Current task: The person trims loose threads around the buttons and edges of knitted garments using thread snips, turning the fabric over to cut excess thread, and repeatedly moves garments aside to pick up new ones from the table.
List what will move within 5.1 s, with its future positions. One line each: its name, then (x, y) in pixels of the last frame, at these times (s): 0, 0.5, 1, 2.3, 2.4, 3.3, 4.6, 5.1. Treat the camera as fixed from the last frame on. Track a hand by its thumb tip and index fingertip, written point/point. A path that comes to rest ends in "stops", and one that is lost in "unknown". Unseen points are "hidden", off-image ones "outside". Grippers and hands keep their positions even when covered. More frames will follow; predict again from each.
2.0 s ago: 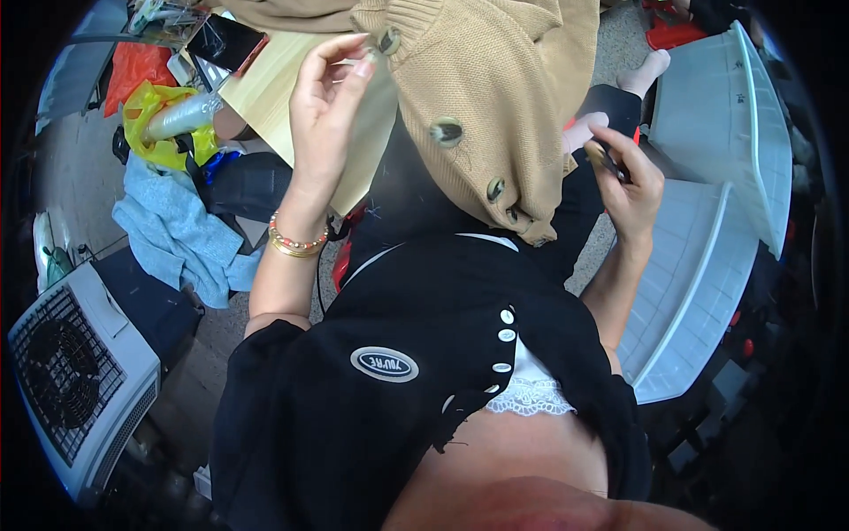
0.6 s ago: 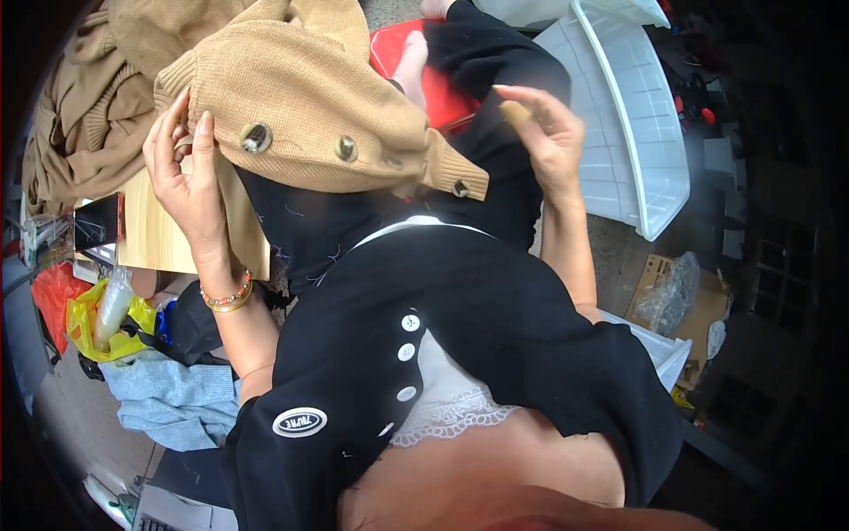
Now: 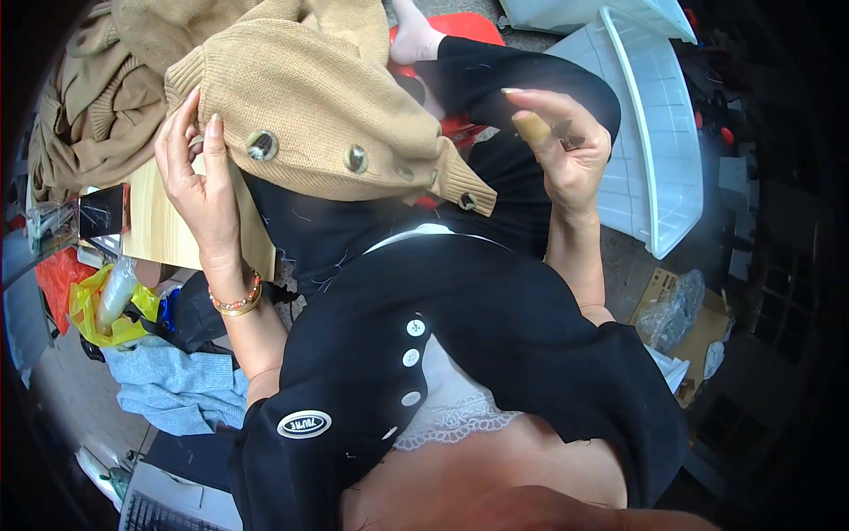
tan knitted cardigan with buttons: (312, 113) (295, 98) (310, 84) (275, 118) (267, 119) (278, 112) (279, 107) (286, 92)
black thread snips: (560, 133) (446, 77) (439, 1) (269, 65) (266, 61) (256, 53) (271, 41) (317, 18)
left hand: (211, 119)/(194, 94) (226, 124)/(173, 99) (254, 113)/(215, 78) (203, 64)/(200, 60) (198, 60)/(197, 55) (212, 45)/(210, 41) (225, 46)/(225, 36) (150, 80)/(136, 71)
right hand: (515, 118)/(512, 91) (390, 84)/(377, 42) (385, 33)/(379, 19) (300, 71)/(251, 50) (294, 66)/(243, 47) (266, 67)/(241, 41) (261, 55)/(256, 37) (271, 31)/outside

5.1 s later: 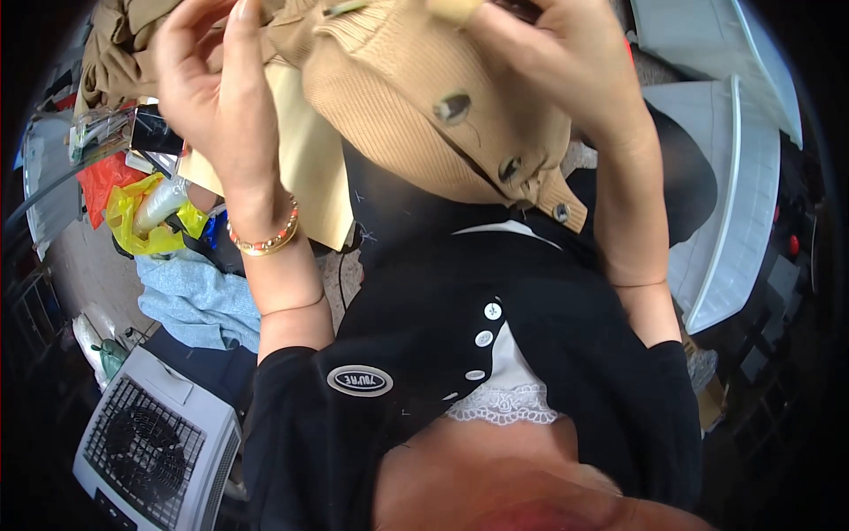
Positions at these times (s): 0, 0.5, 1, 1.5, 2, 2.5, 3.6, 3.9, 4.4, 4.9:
tan knitted cardigan with buttons: (444, 86) (496, 120) (470, 125) (452, 143) (475, 125) (468, 122) (463, 125) (458, 151) (456, 137) (466, 137)
black thread snips: (515, 7) (566, 93) (538, 123) (488, 119) (545, 106) (538, 124) (538, 128) (502, 130) (487, 102) (485, 93)
left hand: (242, 0)/outside (453, 115)/(472, 77) (429, 122)/(441, 106) (417, 120)/(426, 104) (433, 118)/(450, 89) (384, 97)/(441, 83) (415, 149)/(452, 134) (427, 122)/(440, 108) (421, 70)/(418, 53) (440, 72)/(448, 53)
right hand: outside (551, 107)/(551, 66) (527, 140)/(533, 93) (474, 113)/(495, 88) (523, 121)/(531, 78) (505, 117)/(515, 73) (524, 144)/(532, 93) (503, 143)/(509, 93) (493, 119)/(498, 70) (490, 106)/(484, 63)

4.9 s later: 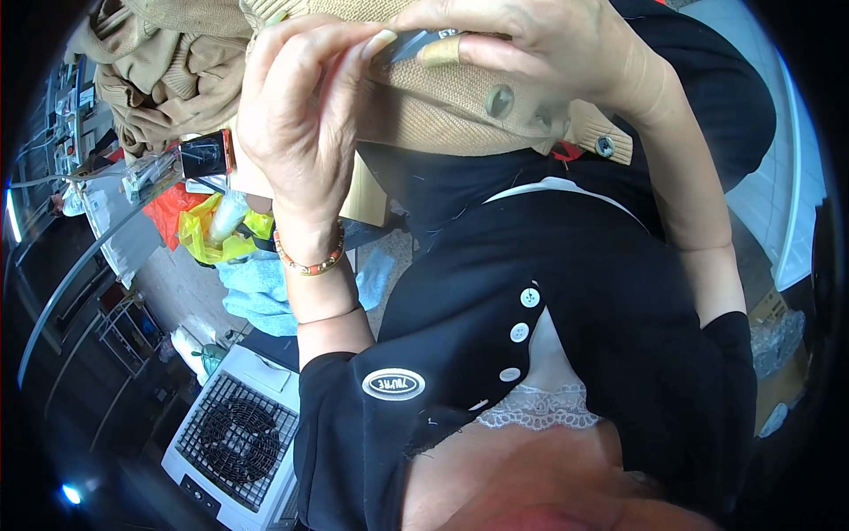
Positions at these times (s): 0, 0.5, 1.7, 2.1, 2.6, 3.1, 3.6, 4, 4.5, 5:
tan knitted cardigan with buttons: (424, 93) (426, 95) (397, 76) (422, 85) (419, 96) (423, 73) (428, 60) (374, 45) (397, 43) (387, 70)
black thread snips: (422, 42) (408, 49) hidden (449, 30) (401, 58) (490, 7) outside outside outside outside
left hand: (371, 43)/(362, 25) (358, 27)/(356, 16) (258, 72)/(230, 60) (387, 88)/(369, 87) (393, 97)/(371, 84) (352, 60)/(356, 32) (302, 54)/(292, 36) (153, 114)/(148, 112) (291, 51)/(268, 14) (341, 36)/(331, 16)
right hand: (435, 53)/(404, 15) (423, 56)/(404, 23) outside (446, 52)/outside (424, 66)/(387, 21) (473, 30)/outside outside unknown

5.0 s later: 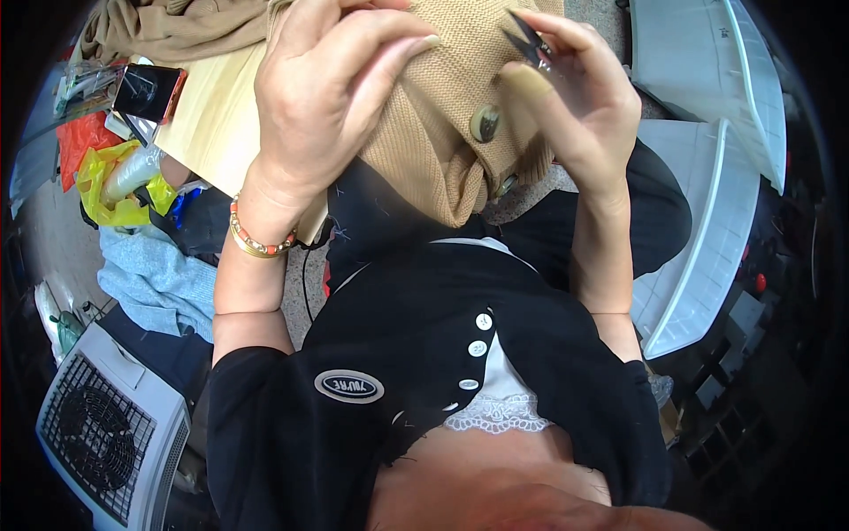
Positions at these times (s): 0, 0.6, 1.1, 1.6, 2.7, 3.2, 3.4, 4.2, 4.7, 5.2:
tan knitted cardigan with buttons: (438, 106) (443, 113) (436, 104) (418, 97) (409, 93) (428, 99) (410, 98) (481, 96) (466, 75) (449, 66)
black thread snips: (535, 46) (516, 45) (505, 52) (464, 35) (448, 22) (456, 20) (452, 30) (590, 117) (576, 156) (556, 163)
left hand: (415, 48)/(428, 25) (464, 29)/outside (403, 44)/(404, 27) (377, 3)/outside (366, 3)/outside outside outside (475, 139)/(485, 83) (448, 130)/(451, 115) (461, 131)/(474, 108)
right hand: (500, 71)/(515, 6) (500, 78)/(509, 24) (491, 82)/(501, 31) (463, 62)/(451, 6) (454, 44)/outside (455, 22)/outside (454, 34)/outside (576, 112)/(586, 75) (561, 183)/(581, 153) (542, 187)/(559, 151)

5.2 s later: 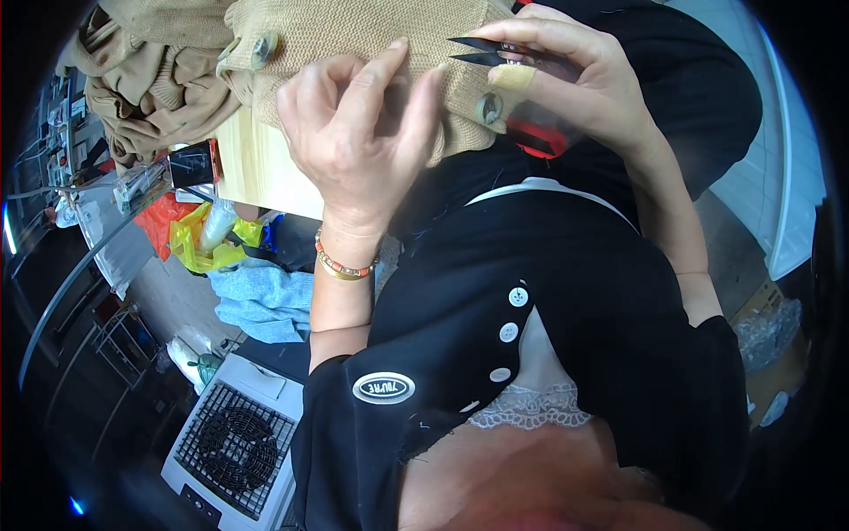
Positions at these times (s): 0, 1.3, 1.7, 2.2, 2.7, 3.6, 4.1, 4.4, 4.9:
tan knitted cardigan with buttons: (365, 33) (358, 57) (357, 51) (353, 58) (402, 55) (329, 4) outside (286, 2) (379, 92)
black thread snips: (504, 56) (437, 89) (431, 87) (436, 83) (553, 34) (504, 45) (475, 54) (451, 61) (411, 62)
left hand: (417, 78)/(406, 52) (416, 113)/(409, 110) (428, 117)/(422, 114) (370, 135)/(362, 124) (324, 68)/(352, 36) (388, 115)/(359, 74) (377, 110)/(358, 109) (359, 116)/(342, 115) (349, 104)/(329, 95)
right hand: (510, 89)/(493, 41) (456, 100)/(423, 62) (453, 99)/(419, 62) (460, 88)/(436, 56) (506, 43)/outside (467, 57)/(439, 9) (455, 83)/(423, 34) (448, 83)/(408, 35) (442, 72)/(384, 51)

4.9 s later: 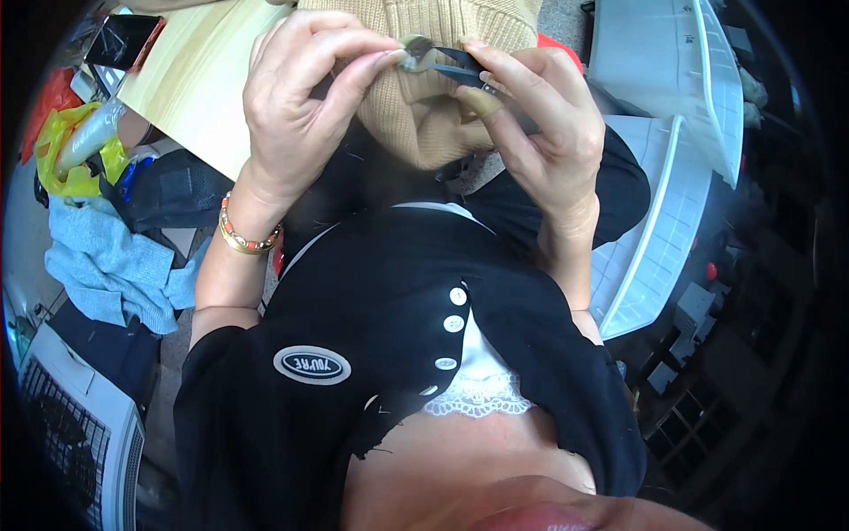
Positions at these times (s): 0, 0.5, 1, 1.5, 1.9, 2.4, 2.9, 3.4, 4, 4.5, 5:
tan knitted cardigan with buttons: (424, 73) (413, 75) (423, 67) (406, 62) (418, 64) (409, 62) (393, 76) (418, 70) (413, 62) (398, 67) (397, 67)
black thread snips: (471, 72) (446, 67) (470, 62) (464, 63) (465, 61) (459, 66) (414, 62) (498, 50) (464, 60) (447, 49) (432, 36)
left hand: (387, 63)/(386, 42) (368, 47)/(371, 30) (392, 69)/(398, 29) (374, 52)/(402, 26) (394, 58)/(402, 29) (377, 47)/(375, 32) (351, 32)/(351, 24) (390, 77)/(380, 30) (389, 46)/(403, 21) (371, 21)/(375, 10) (357, 17)/(362, 5)
right hand: (476, 93)/(473, 51) (453, 88)/(450, 55) (453, 84)/(467, 42) (451, 86)/(462, 43) (453, 86)/(464, 43) (451, 88)/(460, 42) (430, 84)/(429, 38) (475, 64)/(494, 14) (455, 83)/(461, 38) (445, 79)/(442, 22) (437, 63)/(428, 9)

